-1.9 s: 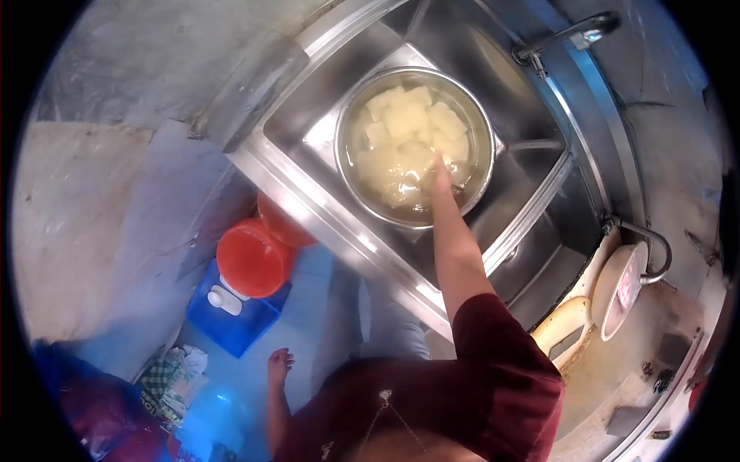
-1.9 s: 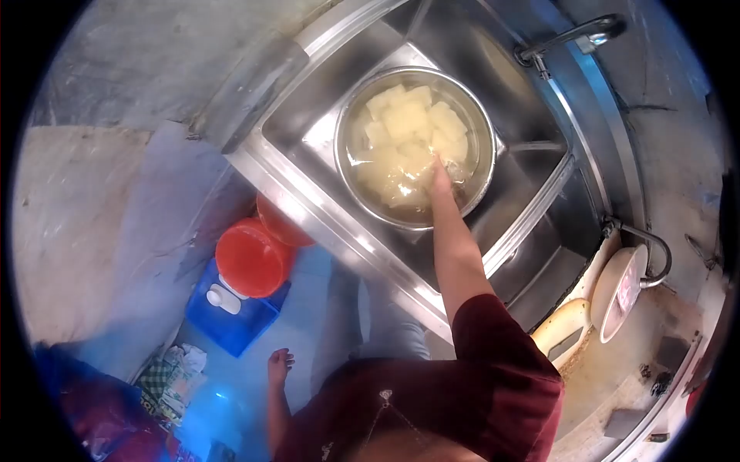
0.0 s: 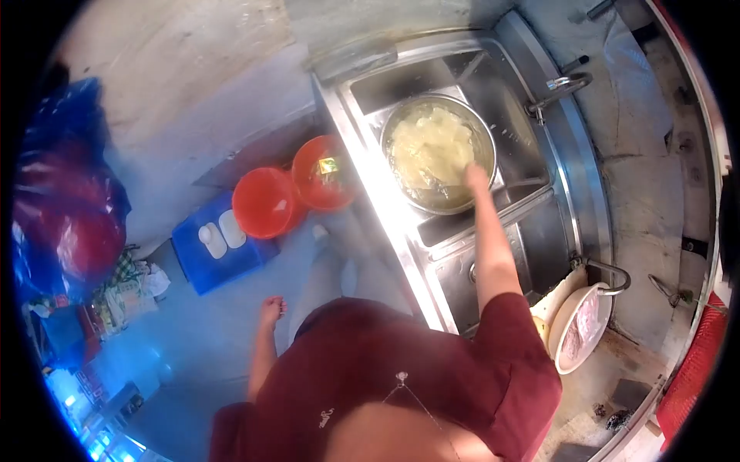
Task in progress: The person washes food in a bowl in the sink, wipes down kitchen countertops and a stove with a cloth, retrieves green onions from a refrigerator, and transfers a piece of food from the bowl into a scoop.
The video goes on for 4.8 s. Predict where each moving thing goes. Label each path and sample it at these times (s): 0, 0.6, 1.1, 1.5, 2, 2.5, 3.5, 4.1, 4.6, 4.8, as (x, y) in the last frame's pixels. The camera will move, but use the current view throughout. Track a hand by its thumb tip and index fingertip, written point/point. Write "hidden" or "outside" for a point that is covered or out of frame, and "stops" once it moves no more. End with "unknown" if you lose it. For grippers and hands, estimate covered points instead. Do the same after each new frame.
left hand: (278, 298)/(281, 298) (249, 338)/(254, 337) (256, 347)/(259, 346) (268, 404)/(273, 402) (202, 397)/(206, 394) (210, 405)/(213, 403) (158, 402)/(159, 401) (117, 425)/(119, 427) (134, 461)/outside (145, 453)/(149, 455)
right hand: (467, 169)/(473, 165) (460, 160)/(459, 161) (253, 210)/(242, 196) (190, 327)/(192, 323) (182, 306)/(184, 303) (134, 374)/(136, 373) (114, 377)/(115, 377) (110, 375)/(111, 375) (117, 400)/(118, 399) (123, 406)/(124, 405)

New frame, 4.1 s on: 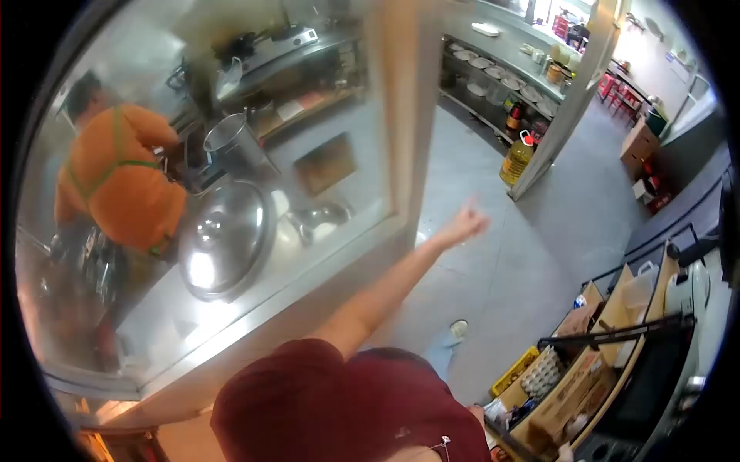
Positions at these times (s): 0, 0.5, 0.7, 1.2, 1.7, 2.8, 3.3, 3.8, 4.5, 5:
left hand: (480, 218)/(475, 198) (376, 27)/(346, 33) (388, 92)/(378, 91) (388, 131)/(389, 135) (417, 166)/(416, 171) (365, 136)/(368, 142) (358, 120)/(362, 124) (363, 130)/(368, 134) stops
right hand: (473, 403)/(470, 402) (530, 235)/(527, 236) (514, 209)/(512, 212) (475, 139)/(475, 143) (435, 93)/(435, 96) (403, 91)/(404, 93) stops

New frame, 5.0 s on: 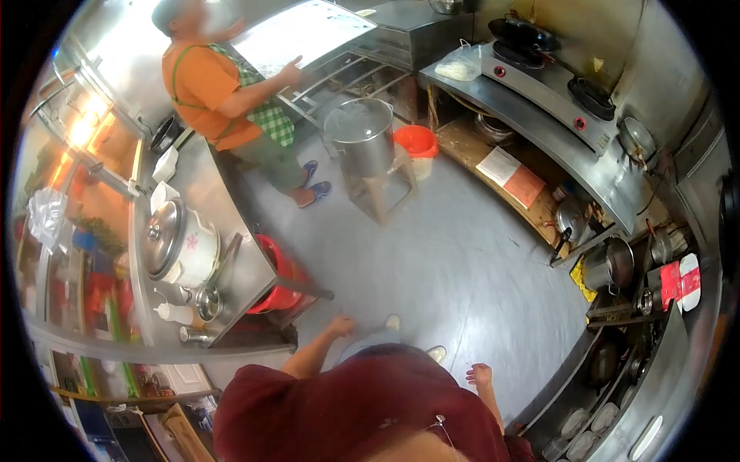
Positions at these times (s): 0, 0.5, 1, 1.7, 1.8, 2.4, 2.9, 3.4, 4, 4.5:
left hand: (354, 323)/(355, 326) (354, 324)/(352, 325) (350, 338)/(350, 336) (353, 325)/(354, 326) (352, 326)/(351, 327) (355, 330)/(354, 331) (350, 322)/(351, 328) (350, 322)/(350, 327) (359, 316)/(359, 315) (359, 318)/(358, 321)
right hand: (474, 366)/(472, 367) (471, 366)/(469, 367) (473, 362)/(472, 362) (472, 360)/(469, 359) (472, 361)/(469, 360) (474, 361)/(472, 361) (470, 363)/(468, 363) (469, 367)/(466, 368) (463, 376)/(461, 376) (465, 374)/(461, 374)

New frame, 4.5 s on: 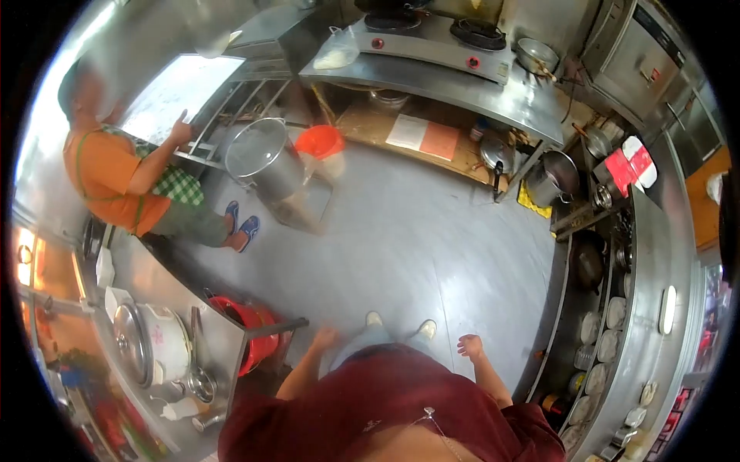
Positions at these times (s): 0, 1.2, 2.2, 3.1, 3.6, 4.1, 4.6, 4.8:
left hand: (339, 334)/(339, 337) (300, 309)/(304, 306) (359, 294)/(360, 295) (377, 336)/(379, 336) (405, 372)/(408, 371) (431, 421)/(430, 421) (379, 434)/(381, 431) (358, 444)/(359, 440)
right hand: (462, 339)/(459, 340) (336, 145)/(323, 124) (365, 66)/(358, 53) (449, 229)/(451, 232) (449, 242)/(452, 242) (432, 295)/(433, 293) (399, 324)/(405, 324) (357, 340)/(361, 337)

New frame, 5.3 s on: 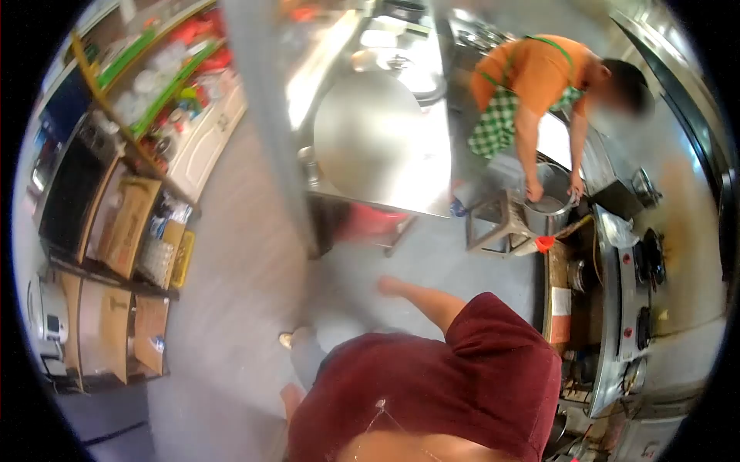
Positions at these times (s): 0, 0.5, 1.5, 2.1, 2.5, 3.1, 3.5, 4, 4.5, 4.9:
left hand: (295, 386)/(295, 387) (182, 266)/(186, 267) (202, 114)/(201, 115) (254, 64)/(252, 66) (282, 38)/(280, 39) (304, 17)/(304, 19) (310, 10)/(308, 11) outside outside outside
right hand: (377, 291)/(379, 291) (265, 270)/(269, 273) (258, 126)/(259, 131) (318, 56)/(319, 59) (334, 36)/(333, 37) (356, 9)/(356, 10) outside outside outside outside

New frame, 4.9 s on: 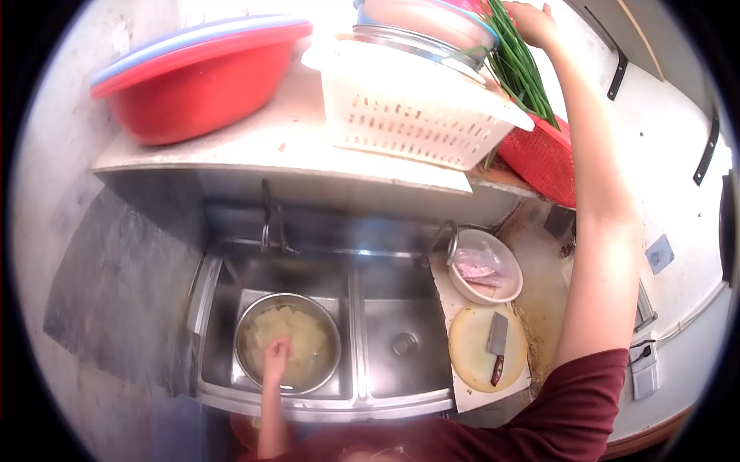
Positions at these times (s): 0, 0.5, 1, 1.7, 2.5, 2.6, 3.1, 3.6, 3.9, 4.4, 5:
pink plastic scoop: (465, 6) outside (468, 180) (464, 372) (413, 358) (407, 358) (486, 430) hidden hidden hidden hidden
pale yellow tofu slice: hidden hidden hidden hidden (294, 322) (281, 329) (495, 429) hidden hidden hidden hidden
left hand: (285, 342)/(288, 341) (287, 334)/(290, 334) (311, 357)/(315, 357) (296, 355)/(295, 357) (302, 330)/(294, 328) (287, 340)/(279, 337) (483, 435)/(486, 426) outside unknown
right hand: (509, 22)/(506, 5) (504, 15)/(507, 6) (676, 78)/(689, 83) (499, 390)/(508, 386) (413, 407)/(417, 395) (408, 409)/(414, 398) outside unknown

